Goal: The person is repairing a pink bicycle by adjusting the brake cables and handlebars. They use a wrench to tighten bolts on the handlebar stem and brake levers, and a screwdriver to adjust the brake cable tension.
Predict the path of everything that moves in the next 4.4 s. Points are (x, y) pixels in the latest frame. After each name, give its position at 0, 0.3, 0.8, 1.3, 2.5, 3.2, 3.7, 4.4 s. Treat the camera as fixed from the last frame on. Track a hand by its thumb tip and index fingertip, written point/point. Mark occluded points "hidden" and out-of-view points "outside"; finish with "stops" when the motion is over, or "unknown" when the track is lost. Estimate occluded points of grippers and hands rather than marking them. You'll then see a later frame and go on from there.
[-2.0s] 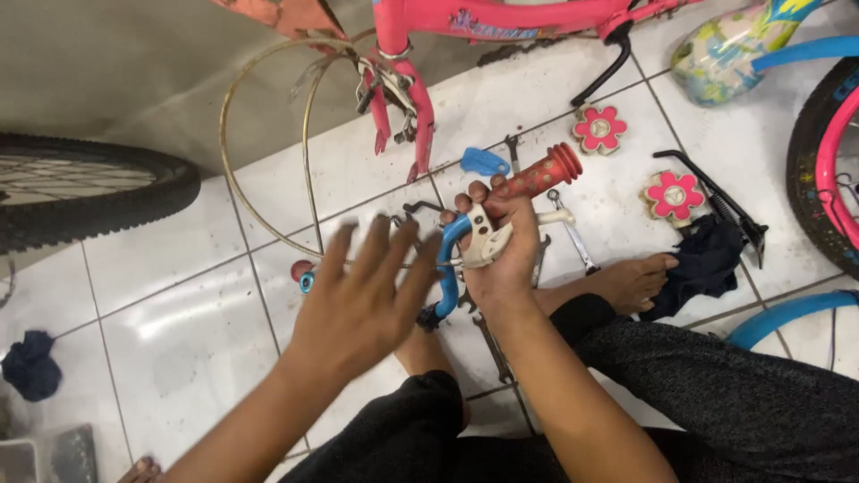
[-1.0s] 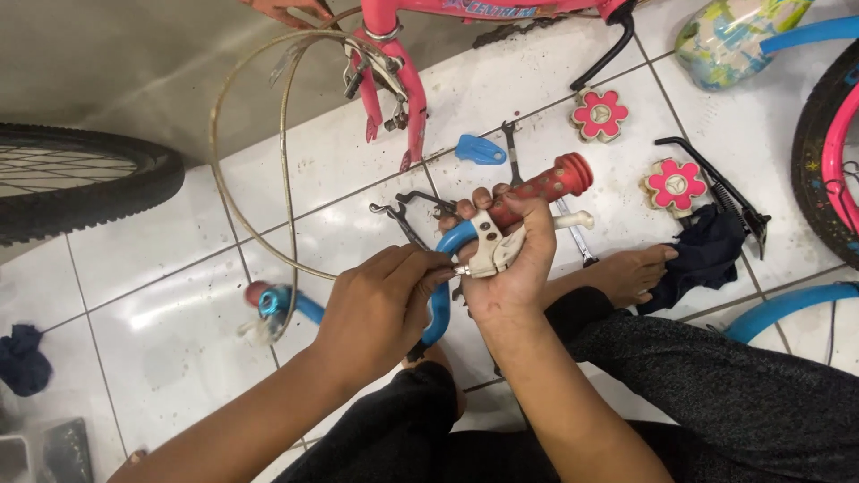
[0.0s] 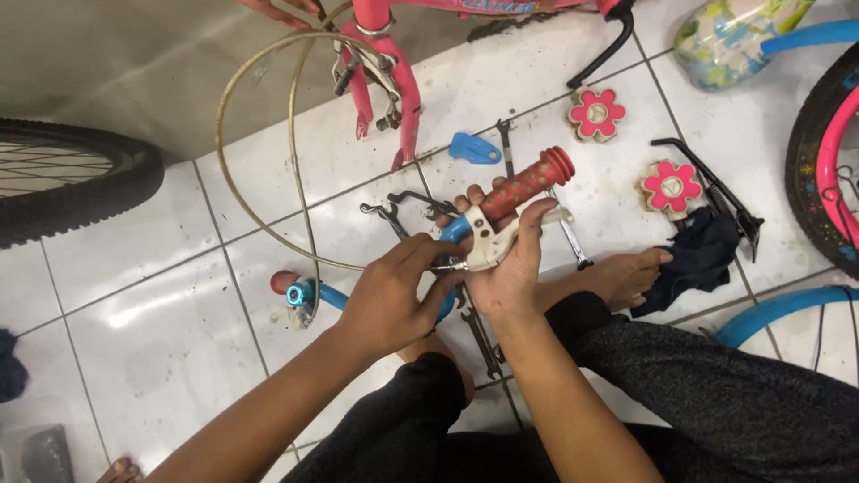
blue handlebar with red grips: (427, 317) (428, 314) (416, 293) (415, 285) (413, 284) (427, 278) stops
gold brake cable: (219, 134) (213, 131) (196, 133) (200, 121) (188, 128) (200, 122) (276, 20) (232, 98)
left hand: (462, 272)/(463, 251) (464, 272)/(466, 257) (442, 259)/(441, 242) (437, 248)/(436, 232) (439, 242)/(436, 229) (396, 220)/(384, 176) (273, 33)/(276, 20) (379, 103)/(388, 116)
right hand: (559, 202)/(495, 186) (557, 210)/(496, 188) (485, 147)/(449, 125) (390, 101)/(405, 103) (400, 122)/(410, 126) (409, 121)/(415, 127) (405, 138)/(418, 115) (406, 130)/(413, 128)

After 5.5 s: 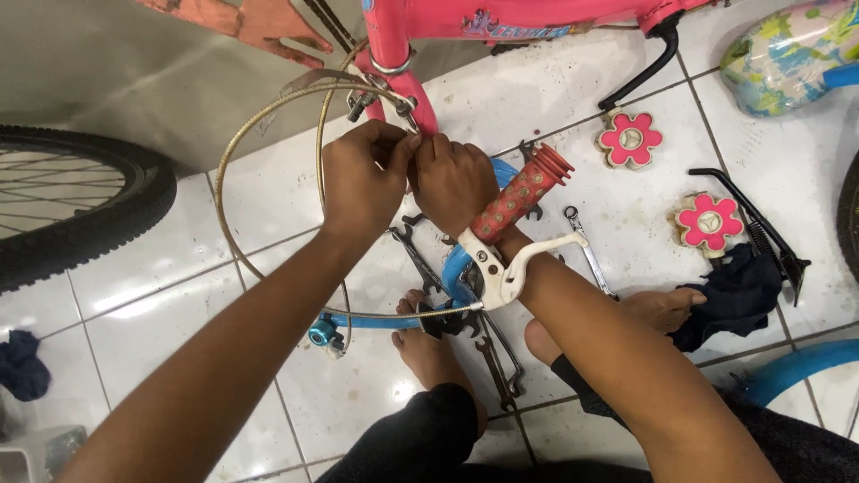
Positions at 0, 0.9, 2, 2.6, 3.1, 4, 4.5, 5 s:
dark open-end wrench: hidden hidden (556, 265) (556, 265) (556, 265) (556, 196) (552, 218) (561, 240)
left hand: (414, 136)/(408, 142) (407, 146)/(401, 154) (409, 156)/(402, 155) (410, 201)/(399, 193) (463, 251)/(463, 237) (442, 345)/(443, 345) (431, 338)/(444, 334) (490, 266)/(484, 204)
right hand: (416, 163)/(427, 158) (414, 167)/(425, 157) (418, 167)/(428, 161) (435, 179)/(438, 160) (459, 216)/(457, 216) (523, 221)/(550, 197) (538, 235)/(554, 241) (567, 264)/(549, 274)

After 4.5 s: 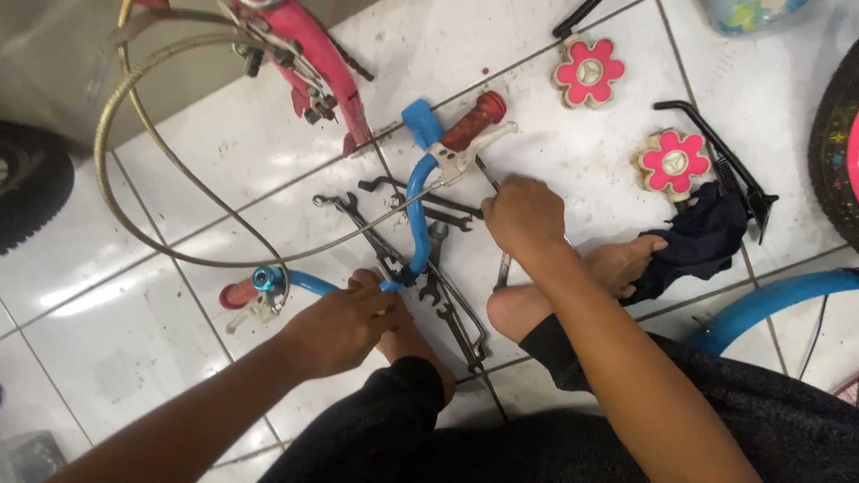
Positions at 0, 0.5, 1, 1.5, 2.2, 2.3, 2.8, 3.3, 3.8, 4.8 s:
dark open-end wrench: (494, 184) (456, 245) (271, 169) (94, 140) (266, 136) (271, 132) (213, 147) (139, 146) (227, 123) (164, 88)
left hand: (377, 325)/(393, 317) (416, 253)/(399, 181) (337, 154)/(301, 106) (323, 156)/(296, 82) (319, 146)/(304, 86) (321, 136)/(317, 90) (332, 121)/(318, 111) (334, 120)/(317, 112) (332, 121)/(320, 116) (332, 129)/(319, 100)
right hand: (492, 198)/(510, 202) (504, 244)/(490, 252) (386, 177)/(392, 169) (335, 120)/(377, 132) (363, 136)/(362, 159) (370, 142)/(370, 164) (365, 159)/(359, 127) (342, 134)/(340, 109) (368, 154)/(352, 115) (354, 162)/(351, 124)

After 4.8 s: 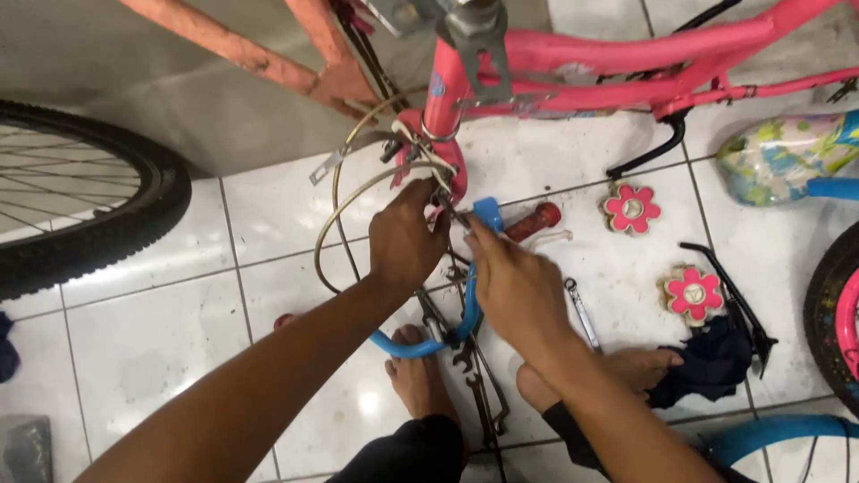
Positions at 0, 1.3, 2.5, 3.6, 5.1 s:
dark open-end wrench: (459, 217) (459, 210) (461, 224) (453, 197) (458, 205)
left hand: (445, 213)/(441, 191) (440, 220)/(439, 185) (454, 203)/(434, 207) (459, 206)/(444, 195) (460, 201)/(437, 199)
right hand: (471, 248)/(471, 219) (470, 233)/(475, 222) (463, 242)/(463, 247) (481, 209)/(465, 190) (474, 215)/(473, 215)

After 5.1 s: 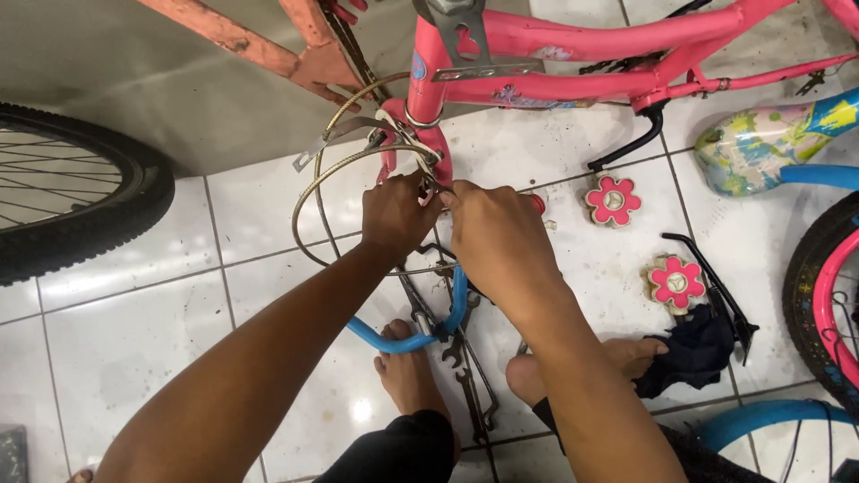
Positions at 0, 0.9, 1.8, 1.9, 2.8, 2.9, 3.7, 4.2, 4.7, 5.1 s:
dark open-end wrench: (442, 190) (446, 196) (445, 193) (445, 193) (535, 259) (535, 267) (534, 274) (530, 272) (532, 281) (534, 288)
left hand: (446, 193)/(423, 192) (435, 194)/(424, 193) (439, 190)/(421, 195) (435, 191)/(422, 193) (458, 196)/(430, 197) (462, 197)/(429, 198) (462, 184)/(433, 202) (464, 193)/(428, 158) (477, 318)/(456, 241) (427, 396)/(461, 377)
right hand: (458, 199)/(457, 201) (450, 205)/(450, 193) (450, 206)/(449, 193) (450, 207)/(451, 191) (529, 269)/(527, 251) (535, 272)/(535, 262) (531, 287)/(541, 274) (525, 287)/(536, 272) (534, 266)/(528, 257) (493, 284)/(480, 274)

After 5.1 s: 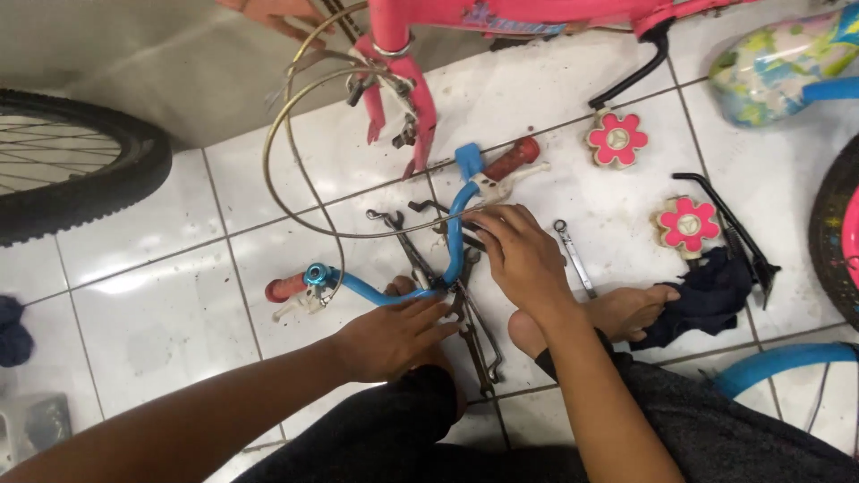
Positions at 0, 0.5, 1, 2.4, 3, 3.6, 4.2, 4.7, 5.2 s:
blue handlebar with red grips: (435, 286) (431, 292) (432, 316) (517, 385) outside (415, 476) (410, 302) (261, 312) hidden
gold brake cable: (266, 158) (266, 158) (266, 158) (215, 266) (231, 328) (110, 210) (191, 115) (19, 151) hidden
left hand: (422, 348)/(455, 327) (387, 320)/(400, 291) (402, 338)/(408, 278) (373, 444)/(399, 429) (104, 305)/(136, 231) outside/(52, 368) (86, 381)/(255, 209) unknown
right hand: (479, 229)/(467, 220) (443, 253)/(457, 247) (448, 243)/(435, 263) (552, 268)/(527, 302) (588, 299)/(543, 358) (578, 271)/(578, 271) (509, 136)/(511, 180) (503, 147)/(418, 265) (454, 89)/(289, 248)

